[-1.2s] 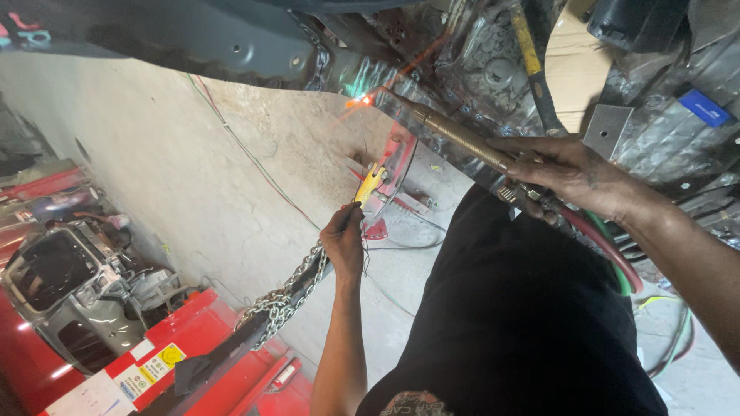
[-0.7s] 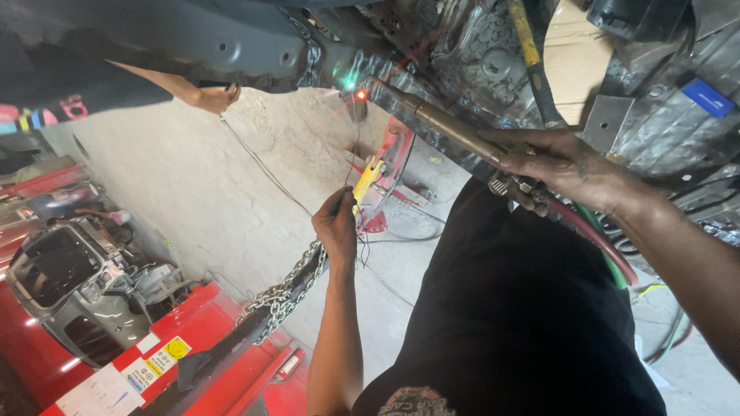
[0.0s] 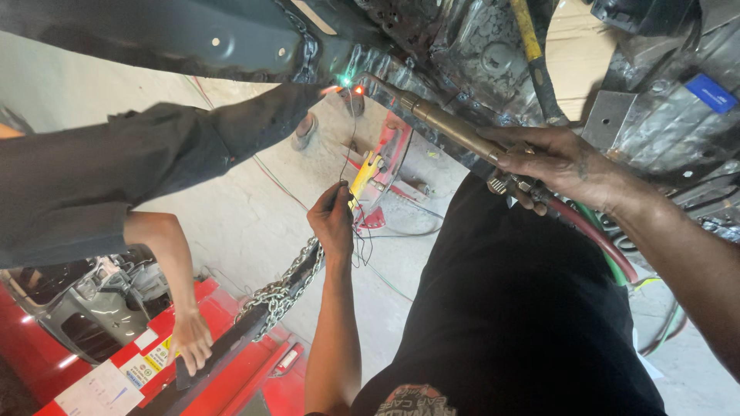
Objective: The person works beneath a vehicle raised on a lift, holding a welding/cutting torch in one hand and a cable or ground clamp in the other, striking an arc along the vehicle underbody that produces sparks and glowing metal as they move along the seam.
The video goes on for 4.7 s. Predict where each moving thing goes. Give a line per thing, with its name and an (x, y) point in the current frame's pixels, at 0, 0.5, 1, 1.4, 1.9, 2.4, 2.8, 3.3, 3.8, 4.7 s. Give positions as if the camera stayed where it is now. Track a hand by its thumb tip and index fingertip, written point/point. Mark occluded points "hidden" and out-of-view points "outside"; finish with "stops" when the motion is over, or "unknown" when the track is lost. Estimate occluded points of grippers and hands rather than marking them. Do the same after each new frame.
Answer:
brass gas welding torch with hoses: (472, 140) (470, 140) (470, 141) (470, 141) (470, 142) (469, 143) (470, 141) (470, 142) (480, 154) (474, 191)
thin bent filler wire: (342, 183) (341, 183) (340, 182) (340, 180) (343, 180) (342, 182) (340, 183) (342, 182) (364, 188) (368, 187)
left hand: (344, 188)/(346, 182) (342, 190)/(344, 183) (342, 189)/(344, 182) (341, 186)/(344, 180) (344, 187)/(345, 180) (344, 192)/(342, 185) (341, 191)/(342, 185) (342, 190)/(346, 185) (363, 193)/(369, 189) (365, 188)/(372, 185)
right hand: (497, 159)/(489, 133) (496, 161)/(487, 133) (496, 160)/(488, 134) (493, 159)/(488, 135) (493, 163)/(486, 135) (493, 163)/(480, 131) (497, 166)/(487, 135) (498, 167)/(488, 139) (520, 193)/(505, 156) (490, 278)/(511, 226)

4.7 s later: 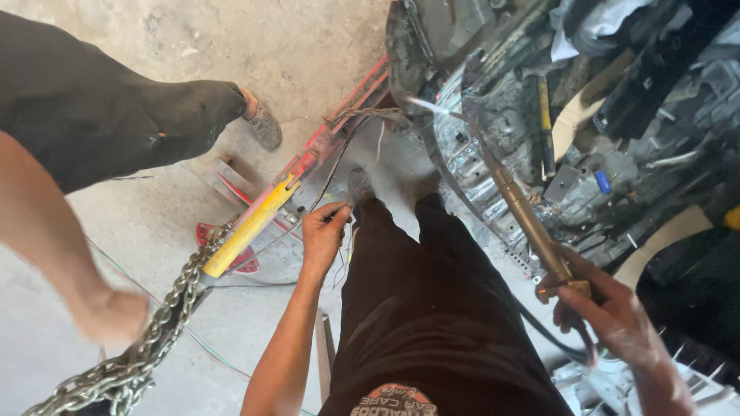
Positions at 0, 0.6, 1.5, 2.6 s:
brass gas welding torch with hoses: (526, 220) (527, 185) (523, 182) (519, 181)
thin bent filler wire: (348, 208) (369, 192) (370, 187) (372, 186)
left hand: (348, 208)/(351, 207) (372, 195)/(373, 190) (372, 188)/(370, 184) (374, 189)/(371, 185)
right hand: (562, 292)/(558, 251) (557, 226)/(535, 198) (557, 211)/(525, 190) (552, 210)/(524, 191)

